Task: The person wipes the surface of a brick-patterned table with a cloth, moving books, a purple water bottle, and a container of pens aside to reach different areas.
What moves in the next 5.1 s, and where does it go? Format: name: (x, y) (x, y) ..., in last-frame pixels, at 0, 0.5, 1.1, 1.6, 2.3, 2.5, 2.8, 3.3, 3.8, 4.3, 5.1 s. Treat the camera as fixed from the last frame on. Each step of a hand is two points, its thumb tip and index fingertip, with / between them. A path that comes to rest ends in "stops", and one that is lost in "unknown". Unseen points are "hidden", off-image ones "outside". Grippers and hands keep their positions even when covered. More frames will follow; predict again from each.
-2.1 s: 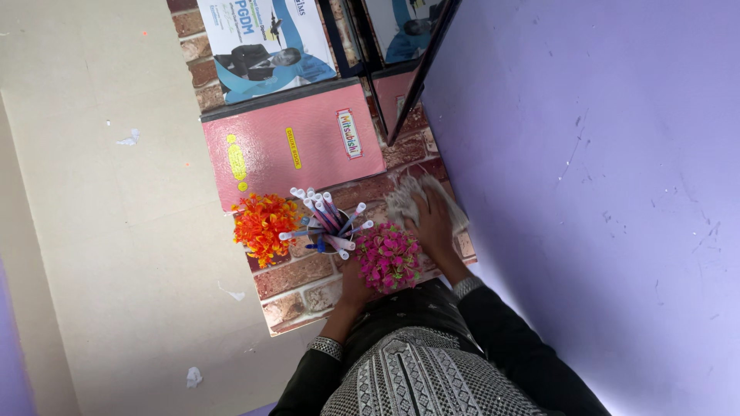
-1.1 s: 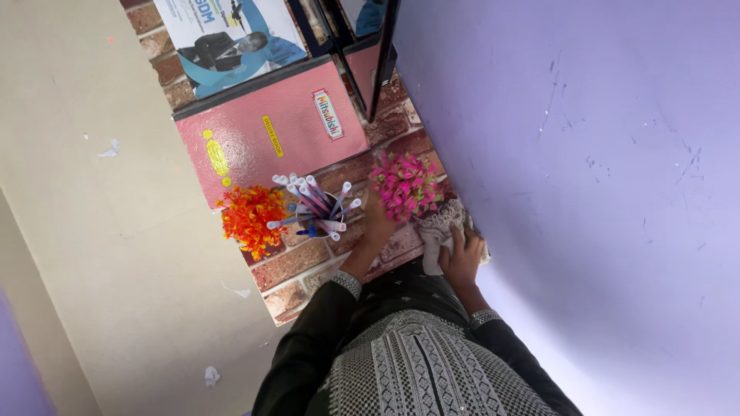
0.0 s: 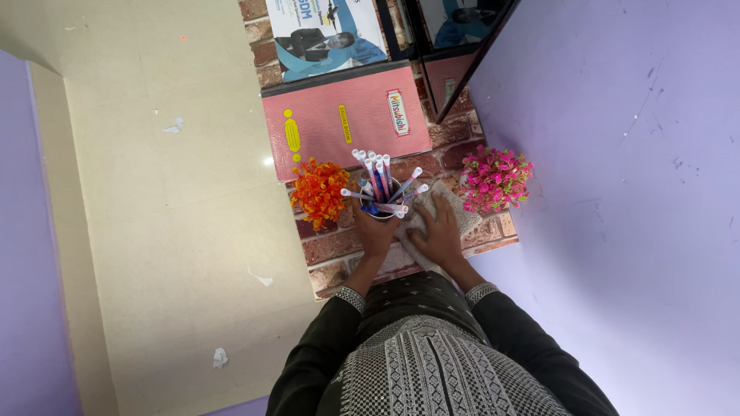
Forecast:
beige fringed cloth: (444, 222) (460, 229) (480, 238) (380, 260) (365, 229) (359, 224) (315, 210) (336, 263) (462, 236) (418, 255) (308, 279)
white cup of pens: (380, 196) (367, 215) (418, 180) stops
pot of orange flowers: (320, 192) (320, 192) (320, 192) (320, 192) (312, 194) (291, 219) (236, 254) (271, 217) (354, 190) (344, 196) (341, 188)
left hand: (403, 211)/(355, 190) (391, 225)/(351, 206) (429, 201)/(399, 164) (408, 216)/(381, 187) (322, 213)/(296, 197) (301, 232)/(273, 216) (257, 264)/(221, 253) (280, 230)/(254, 215) (355, 211)/(335, 189) (347, 224)/(317, 198) (270, 378)/(268, 376)
right hand: (408, 234)/(416, 206) (348, 243)/(352, 210) (469, 237)/(482, 218) (374, 272)/(370, 250) (351, 232)/(351, 210) (342, 226)/(347, 203) (289, 224)/(300, 194) (334, 281)/(328, 264) (452, 241)/(465, 230) (407, 270)/(410, 252) (299, 305)/(291, 290)

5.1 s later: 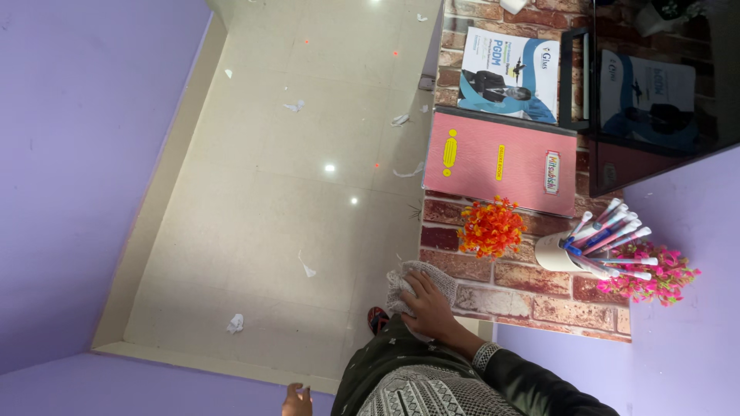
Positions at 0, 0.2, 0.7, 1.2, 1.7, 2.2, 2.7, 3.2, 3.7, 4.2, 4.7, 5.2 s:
beige fringed cloth: (423, 295) (410, 307) (400, 230) (294, 129) (358, 55) (409, 42) outside (392, 16) outside outside outside (456, 69)
white and blue PGDM brochure: (510, 76) (510, 76) (510, 76) (510, 76) (510, 76) (510, 76) (510, 76) (510, 76) (510, 76) (435, 76) (446, 76) (465, 12)
left hand: (313, 374)/(310, 371) (320, 371)/(318, 371) (283, 305)/(280, 307) (235, 213)/(231, 218) (239, 151)/(233, 158) (274, 77)/(268, 87) (288, 45)/(282, 55) (314, 25)/(311, 34) (335, 29)/(332, 33) outside outside outside
right hand: (402, 315)/(403, 296) (389, 317)/(391, 302) (381, 232)/(386, 218) (282, 120)/(285, 119) (363, 44)/(376, 50) (401, 47)/(413, 29) outside (377, 19)/(388, 6) outside outside outside (458, 60)/(471, 62)

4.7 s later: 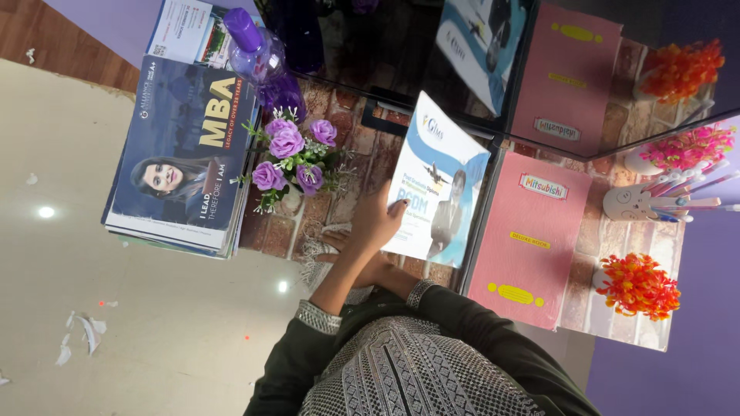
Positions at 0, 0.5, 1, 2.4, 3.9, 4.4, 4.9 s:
beige fringed cloth: (335, 272) (452, 180) (370, 269) (376, 279) (332, 232) (341, 136) (312, 238)
white and blue PGDM brochure: (436, 187) (388, 160) (413, 199) (420, 198) (395, 186) stops
pot of purple roses: (291, 162) (291, 162) (291, 162) (291, 162) (285, 168) (254, 243) (232, 294)
left hand: (399, 205)/(393, 193) (359, 192)/(354, 182) (368, 201)/(372, 195) (363, 198)/(357, 194) (315, 191)/(301, 186) (296, 259)/(277, 259) (297, 293)/(280, 287)
right hand: (339, 275)/(322, 246) (431, 174)/(438, 156) (355, 286)/(351, 257) (379, 295)/(362, 286) (344, 224)/(335, 207) (335, 126)/(331, 115) (303, 270)/(284, 257)

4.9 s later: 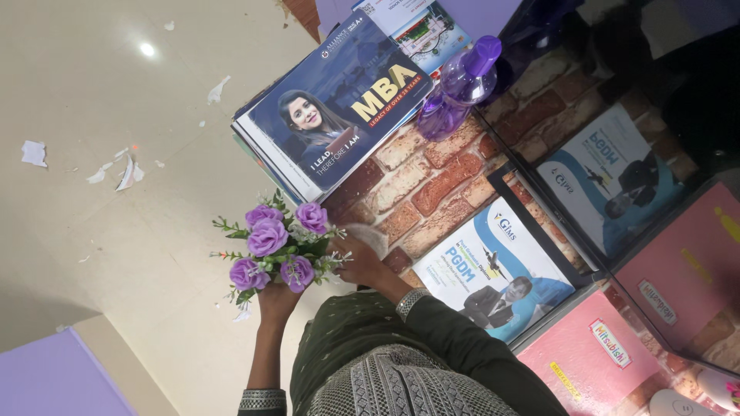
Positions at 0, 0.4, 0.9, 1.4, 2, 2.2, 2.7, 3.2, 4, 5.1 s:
beige fringed cloth: (362, 245) (459, 163) (350, 228) (379, 190) (376, 231) (403, 222) (377, 255) (384, 247) (346, 242) (337, 244)
pot of purple roses: (279, 251) (271, 255) (267, 254) (274, 254) (395, 163) (406, 155) (402, 159) (407, 165) (408, 199) (408, 199)
left hand: (311, 278)/(299, 261) (304, 279)/(286, 264) (300, 278)/(289, 262) (308, 274)/(291, 256) (395, 193)/(378, 184) (408, 187)/(394, 168) (402, 192)/(386, 182) (416, 194)/(394, 182) (307, 336)/(286, 326) (288, 372)/(285, 377)
right hand: (334, 264)/(329, 243) (443, 167)/(461, 152) (340, 251)/(334, 228) (352, 196)/(373, 165) (360, 223)/(378, 200) (378, 219)/(402, 201) (360, 265)/(369, 242) (355, 271)/(360, 241) (344, 257)/(345, 230) (339, 254)/(326, 248)

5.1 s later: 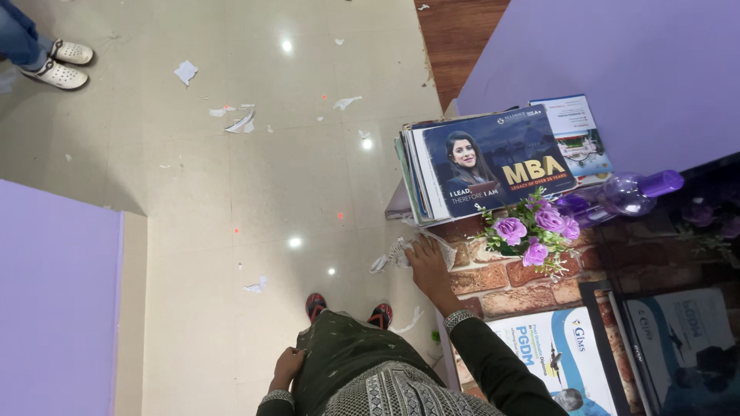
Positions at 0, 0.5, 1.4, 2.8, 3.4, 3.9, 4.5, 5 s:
beige fringed cloth: (419, 252) (440, 320) (328, 224) (444, 82) (370, 15) (452, 223) (489, 258) (489, 258)
stack of brochures with dark blue MBA cover: (488, 165) (488, 165) (488, 165) (488, 165) (488, 165) (488, 165) (480, 137) (487, 154)
left hand: (312, 340)/(302, 344) (306, 316)/(299, 317) (306, 232)/(312, 218) (440, 92)/(455, 83) (346, 16)/(352, 8) (406, 146)/(438, 131) (420, 118)/(428, 106) (427, 135)/(444, 119)
right hand: (416, 261)/(408, 250) (436, 333)/(426, 313) (325, 253)/(338, 238) (389, 154)/(401, 151) (427, 183)/(435, 186) (424, 225)/(435, 229) (450, 225)/(452, 232) (445, 216)/(464, 218)

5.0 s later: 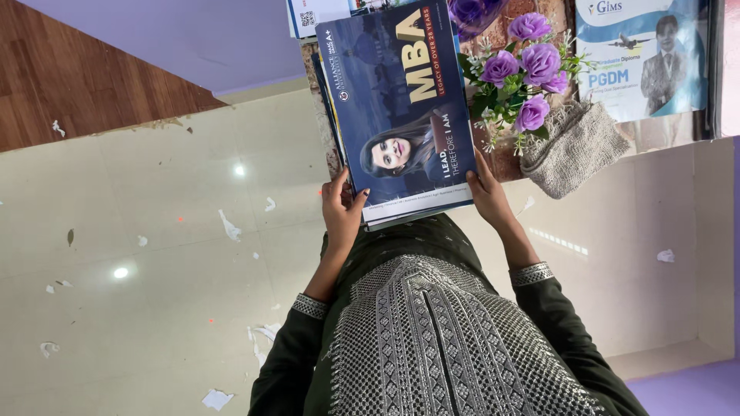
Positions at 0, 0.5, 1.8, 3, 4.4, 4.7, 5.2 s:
pot of purple roses: (524, 79) (524, 79) (524, 79) (470, 117) (450, 118) stops
stack of brochures with dark blue MBA cover: (395, 110) (395, 117) (376, 144) (366, 168) (360, 172) (325, 172) (318, 177)
left hand: (367, 191)/(346, 168) (354, 180)/(313, 151) (352, 90)/(324, 69) (331, 213)/(308, 200) (321, 195)/(307, 205) (280, 184)/(266, 194) (275, 197)/(263, 197)
right hand: (469, 174)/(473, 148) (469, 201)/(489, 163) (443, 215)/(437, 191) (464, 159)/(474, 129) (411, 187)/(420, 172) (376, 198)/(383, 178) (366, 189)/(381, 166)

